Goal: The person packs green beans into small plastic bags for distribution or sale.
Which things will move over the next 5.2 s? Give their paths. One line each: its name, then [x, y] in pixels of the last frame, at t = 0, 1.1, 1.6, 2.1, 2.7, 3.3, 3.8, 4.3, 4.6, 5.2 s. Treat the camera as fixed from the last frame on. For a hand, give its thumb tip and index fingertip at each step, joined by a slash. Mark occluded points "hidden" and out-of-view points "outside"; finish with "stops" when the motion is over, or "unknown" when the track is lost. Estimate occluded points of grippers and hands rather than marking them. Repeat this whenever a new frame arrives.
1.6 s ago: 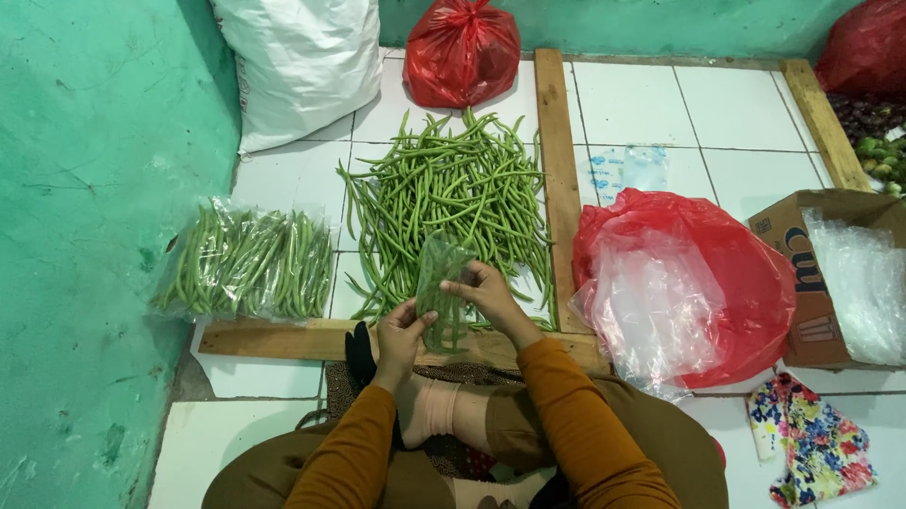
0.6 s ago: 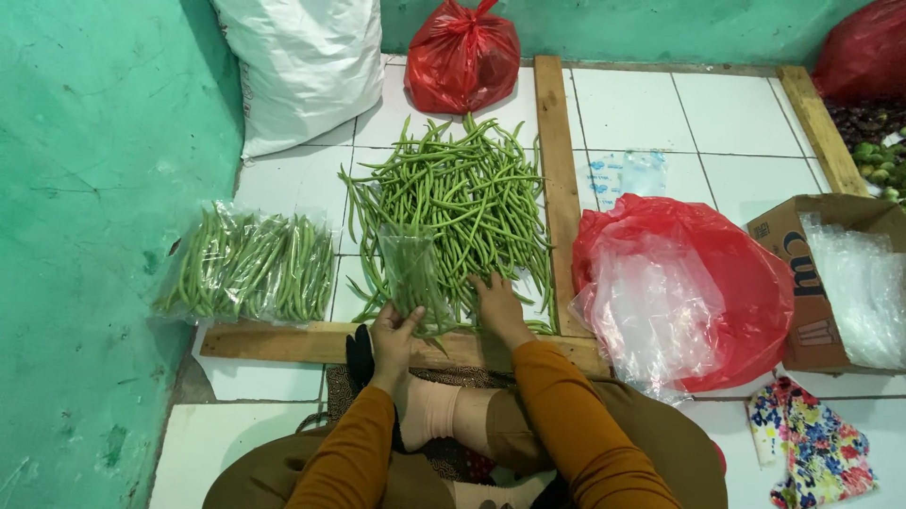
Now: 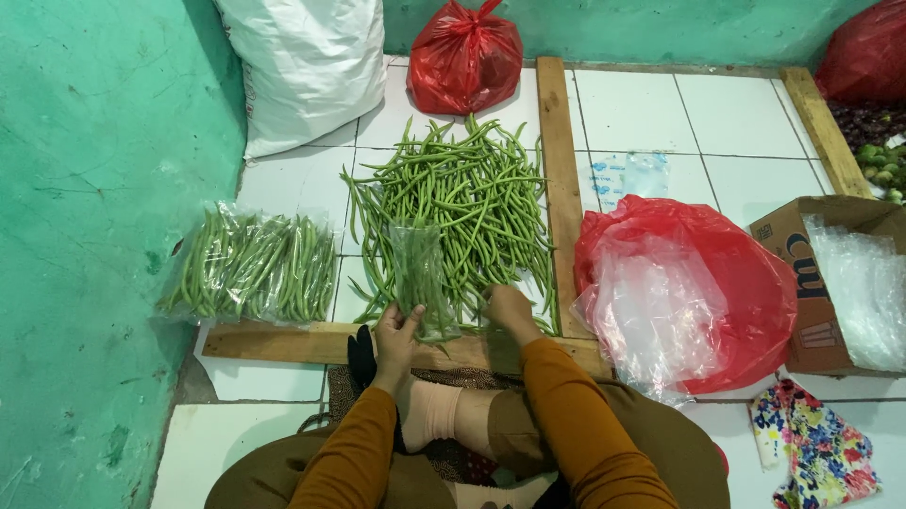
clear plastic bag of green beans: [420, 280] [433, 288] [437, 290] [454, 300] [452, 299] [452, 305] [435, 299] [444, 304] [445, 305] [449, 298]
green bean: [477, 294] [547, 218] [526, 238] [482, 269] [466, 282] hidden hidden hidden hidden hidden
left hand: [421, 304]/[416, 298] [426, 307]/[419, 295] [430, 306]/[420, 294] [440, 316]/[436, 303] [434, 312]/[434, 303] [435, 314]/[438, 309] [427, 308]/[421, 297] [444, 319]/[437, 308] [448, 319]/[436, 308] [432, 311]/[429, 303]
right hand: [486, 310]/[486, 300] [590, 218]/[591, 210] [569, 228]/[568, 211] [513, 239]/[529, 206] [493, 248]/[496, 240] [466, 260]/[468, 258] [454, 270]/[464, 247] [449, 292]/[460, 289] [444, 291]/[461, 297] [449, 282]/[458, 283]

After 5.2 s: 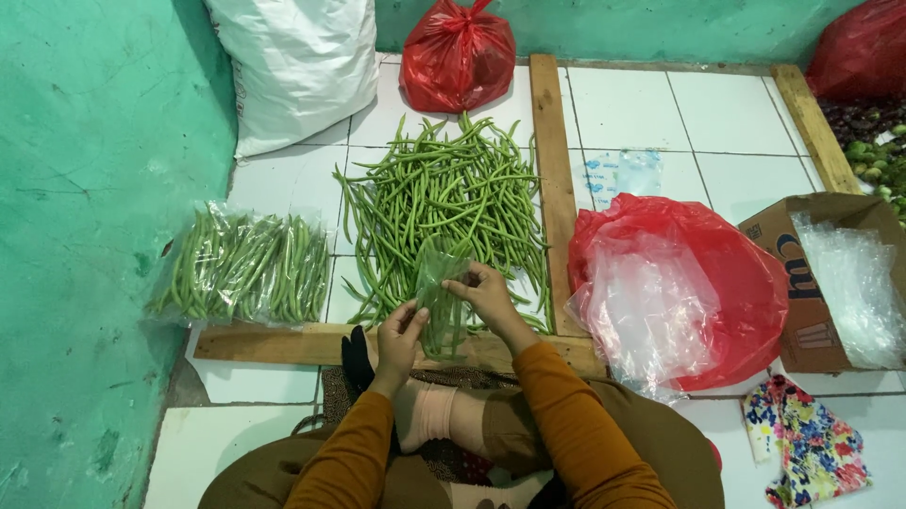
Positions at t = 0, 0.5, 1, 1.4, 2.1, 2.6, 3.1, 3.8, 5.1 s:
clear plastic bag of green beans: [442, 297] [439, 298] [437, 298] [436, 296] [436, 297] [436, 297] [440, 298] [448, 301] [407, 282]
left hand: [425, 310]/[422, 302] [419, 309]/[414, 300] [421, 308]/[414, 301] [418, 305]/[413, 297] [418, 303]/[412, 298] [417, 305]/[411, 298] [421, 307]/[414, 299] [430, 311]/[427, 300] [411, 305]/[401, 295]
right hand: [442, 280]/[451, 282] [444, 283]/[449, 278] [450, 279]/[450, 273] [447, 278]/[452, 274] [446, 281]/[452, 271] [446, 280]/[453, 272] [441, 285]/[450, 281] [436, 299]/[439, 288] [468, 311]/[464, 307]

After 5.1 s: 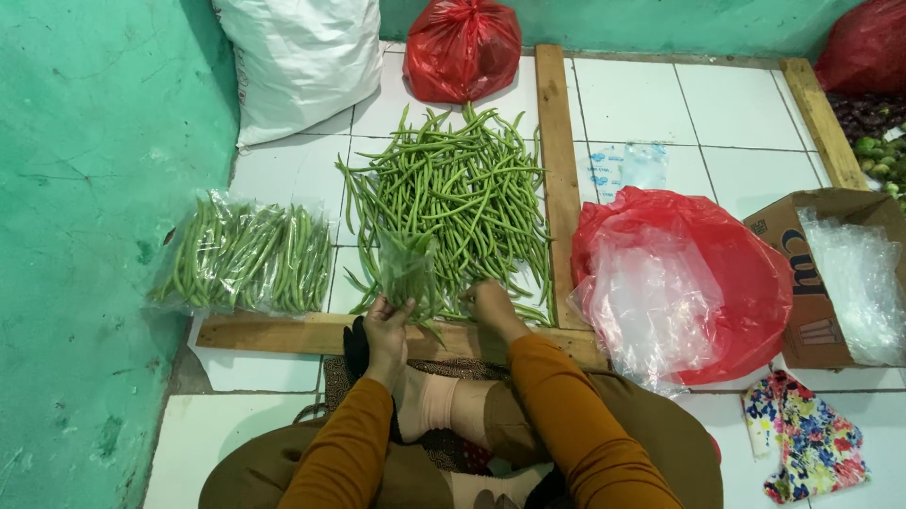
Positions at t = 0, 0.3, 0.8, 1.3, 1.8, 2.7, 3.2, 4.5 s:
clear plastic bag of green beans: [411, 276] [413, 277] [417, 282] [431, 284] [433, 285] [443, 288] [444, 298] [447, 299]
green bean: hidden [460, 270] [483, 228] [483, 240] [487, 240] [456, 272] hidden hidden
left hand: [414, 298]/[404, 288] [415, 300]/[406, 289] [418, 304]/[408, 291] [428, 308]/[417, 292] [429, 305]/[413, 291] [423, 304]/[417, 290] [430, 308]/[427, 299] [455, 327]/[445, 310]
right hand: [470, 305]/[466, 301] [469, 277]/[464, 269] [511, 231]/[513, 226] [537, 224]/[528, 223] [524, 231]/[524, 226] [472, 252]/[468, 252] [469, 275]/[474, 271] [442, 278]/[451, 280]

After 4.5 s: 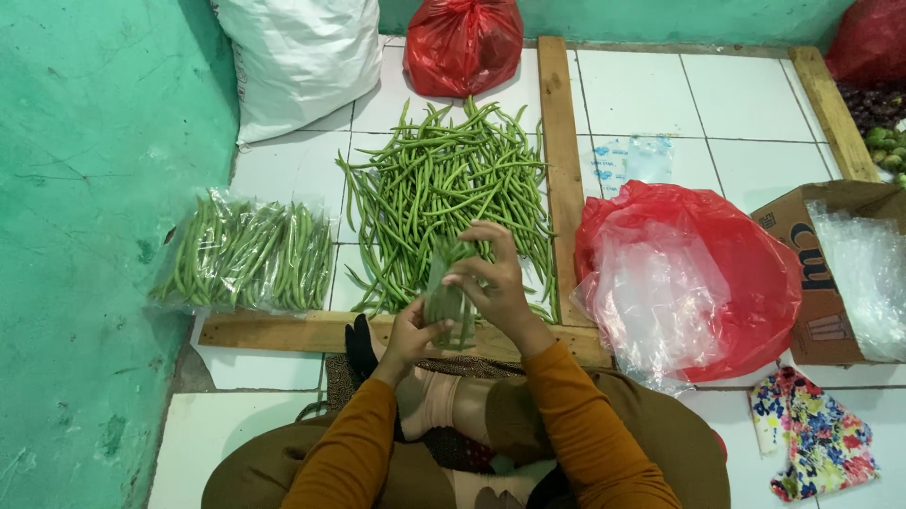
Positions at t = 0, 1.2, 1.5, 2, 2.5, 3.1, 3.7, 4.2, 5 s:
clear plastic bag of green beans: [449, 294] [440, 285] [443, 286] [446, 287] [448, 289] [430, 281] [380, 267] [399, 273] [431, 284]
green bean: hidden hidden hidden hidden hidden hidden [451, 310] [453, 244] [501, 233]
left hand: [456, 322]/[446, 305] [443, 311]/[439, 304] [449, 314]/[442, 304] [432, 305]/[437, 303] [433, 305]/[438, 302] [441, 307]/[430, 296] [391, 289]/[385, 285] [412, 296]/[404, 289] [434, 306]/[425, 292]
right hand: [443, 273]/[453, 275] [450, 278]/[463, 281] [442, 282]/[456, 283] [446, 281]/[447, 274] [441, 282]/[443, 274] [448, 262]/[449, 255] [463, 311]/[465, 311] [482, 246]/[483, 245] [540, 218]/[543, 218]

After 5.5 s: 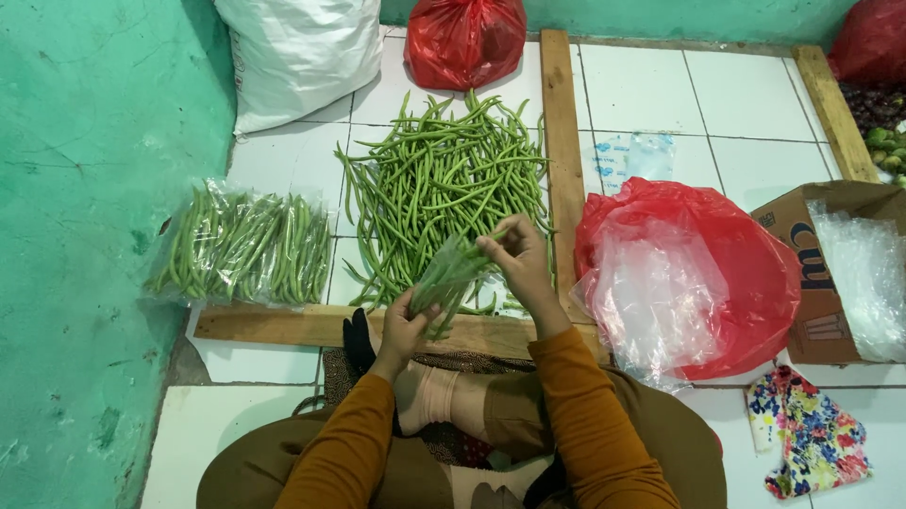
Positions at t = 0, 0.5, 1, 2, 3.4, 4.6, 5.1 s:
clear plastic bag of green beans: [444, 284] [440, 290] [432, 289] [438, 305] [264, 271] [339, 255] [339, 255]
green bean: [469, 259] [454, 277] [449, 271] hidden hidden hidden hidden
left hand: [441, 306]/[436, 288] [430, 298]/[429, 287] [424, 295]/[423, 286] [446, 311]/[433, 291] [307, 315]/[267, 307] [347, 322]/[330, 298] [502, 288]/[505, 264]
right hand: [474, 240]/[488, 233] [478, 247]/[476, 250] [476, 254]/[476, 242] [462, 279]/[469, 283] [306, 248]/[316, 247] [556, 274]/[568, 248] [620, 301]/[639, 279]

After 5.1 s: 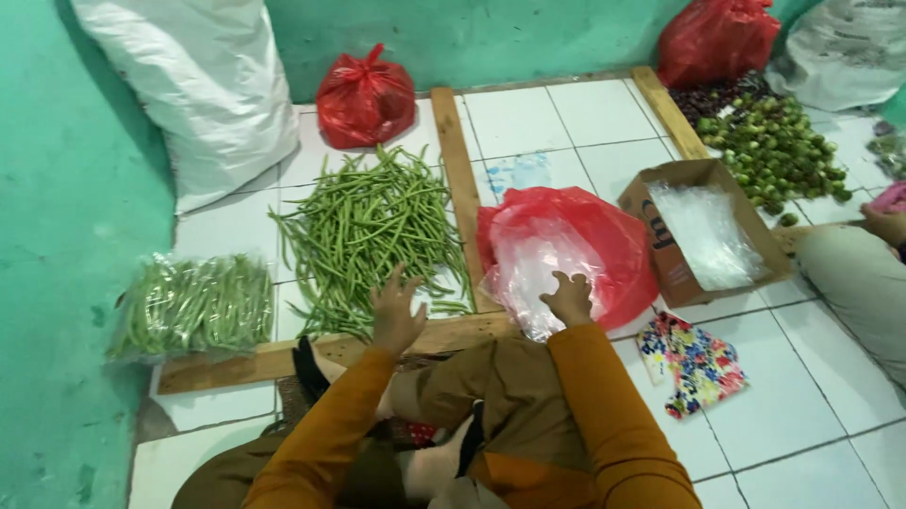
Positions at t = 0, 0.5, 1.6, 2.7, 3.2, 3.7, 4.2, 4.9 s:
empty clear plastic bag: hidden [533, 281] [557, 250] [395, 287] [398, 300] [402, 317] [382, 312] [350, 305]
left hand: [422, 302]/[421, 280] [536, 309]/[528, 285] [525, 299]/[511, 290] [386, 301]/[381, 301] [395, 308]/[388, 313] [396, 319]/[396, 318] [377, 322]/[374, 313] [357, 297]/[338, 289]
right hand: [541, 297]/[554, 274] [538, 314]/[557, 276] [575, 265]/[574, 255] [411, 296]/[407, 272] [405, 301]/[407, 301] [410, 320]/[414, 318] [391, 309]/[390, 296] [418, 286]/[420, 267]

